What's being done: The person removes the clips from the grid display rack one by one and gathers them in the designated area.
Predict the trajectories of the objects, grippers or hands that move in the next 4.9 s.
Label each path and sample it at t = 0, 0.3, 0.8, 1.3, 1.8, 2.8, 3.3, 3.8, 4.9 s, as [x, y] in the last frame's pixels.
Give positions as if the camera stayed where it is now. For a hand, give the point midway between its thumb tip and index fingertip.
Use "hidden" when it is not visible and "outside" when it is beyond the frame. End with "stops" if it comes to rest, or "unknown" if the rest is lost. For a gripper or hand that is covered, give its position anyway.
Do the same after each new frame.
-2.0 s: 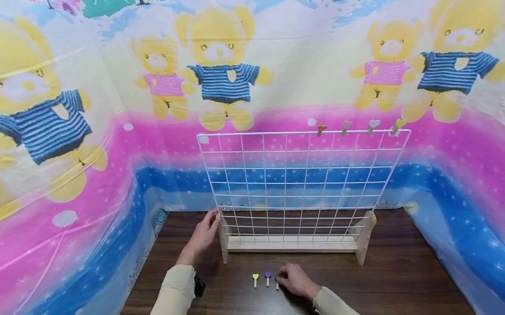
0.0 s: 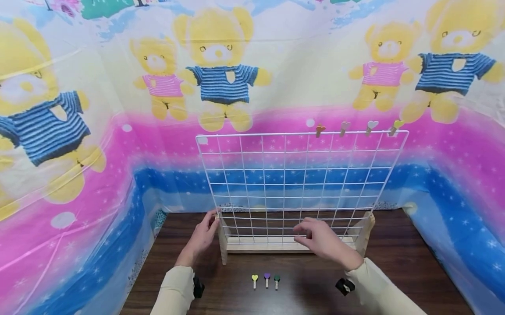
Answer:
orange heart clip: [320, 131] [320, 131] [320, 131] [320, 131] [320, 131] [320, 132] [319, 131] [321, 123] [306, 202]
right hand: [287, 231] [293, 214] [300, 179] [309, 145] [312, 128] [307, 132] [308, 131] [311, 122] [295, 199]

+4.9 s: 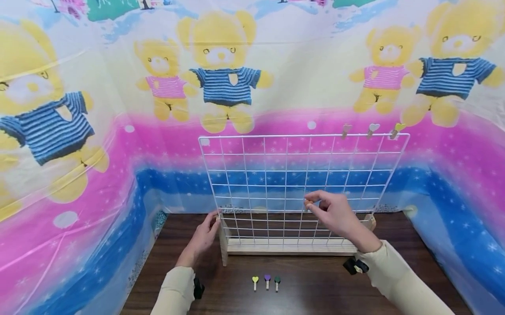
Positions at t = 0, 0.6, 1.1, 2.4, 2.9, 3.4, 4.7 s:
orange heart clip: [308, 204] [300, 245] [296, 268] [290, 284] stops
right hand: [297, 200] [289, 238] [286, 261] [280, 274] [280, 273] [281, 270] [308, 199]

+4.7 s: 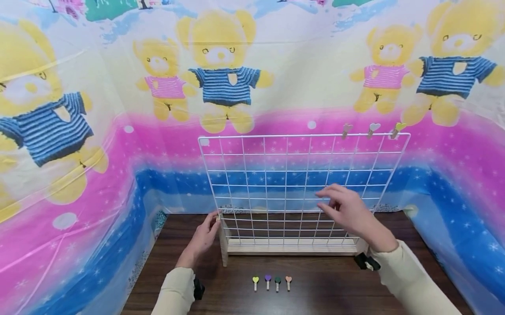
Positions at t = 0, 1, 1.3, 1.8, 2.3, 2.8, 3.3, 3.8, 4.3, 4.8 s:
pink heart clip: [346, 130] [346, 130] [346, 130] [346, 132] [346, 132] [344, 143] [336, 166] [327, 191] [317, 215] [310, 237]
right hand: [308, 199] [340, 130] [335, 129] [333, 130] [335, 131] [333, 141] [326, 162] [316, 186] [306, 209] [299, 230]

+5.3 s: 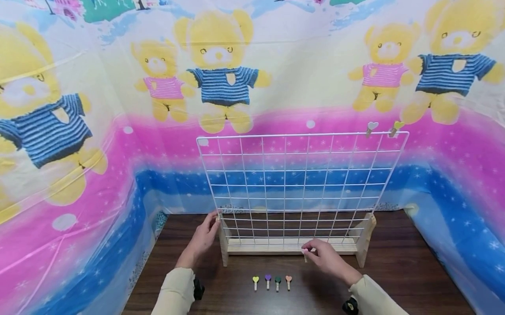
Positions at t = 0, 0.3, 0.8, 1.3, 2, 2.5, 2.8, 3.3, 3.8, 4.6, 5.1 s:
pink heart clip: [305, 254] [303, 261] [300, 273] [299, 278] stops
right hand: [294, 246] [293, 253] [290, 263] [290, 269] [291, 270] [292, 271] [293, 270] [303, 254] [311, 231] [335, 172] [352, 138]

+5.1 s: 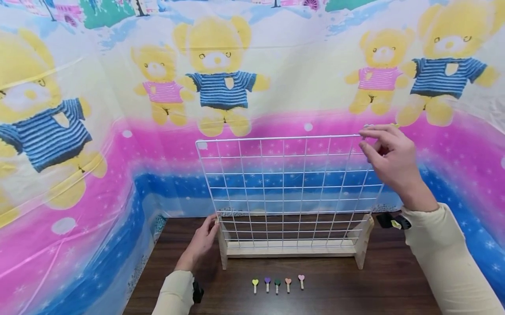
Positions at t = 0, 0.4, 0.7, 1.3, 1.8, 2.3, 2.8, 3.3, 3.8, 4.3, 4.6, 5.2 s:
white heart clip: [367, 129] [367, 129] [367, 129] [367, 132] [365, 132] [352, 159] [335, 192] [323, 226] [316, 254] [314, 269] [314, 275] [313, 279]
right hand: [349, 140] [352, 129] [353, 127] [352, 130] [353, 132] [339, 157] [323, 188] [311, 220] [306, 246] [304, 261] [304, 267] [304, 272]

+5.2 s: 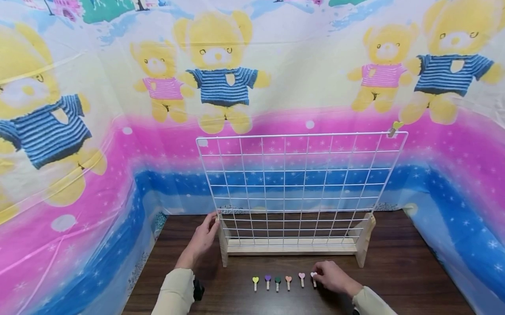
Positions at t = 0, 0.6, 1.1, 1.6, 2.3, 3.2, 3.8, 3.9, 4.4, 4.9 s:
right hand: [305, 270] [304, 271] [304, 271] [305, 271] [312, 243] [340, 197] [362, 168] [367, 161] [390, 133] [385, 123]

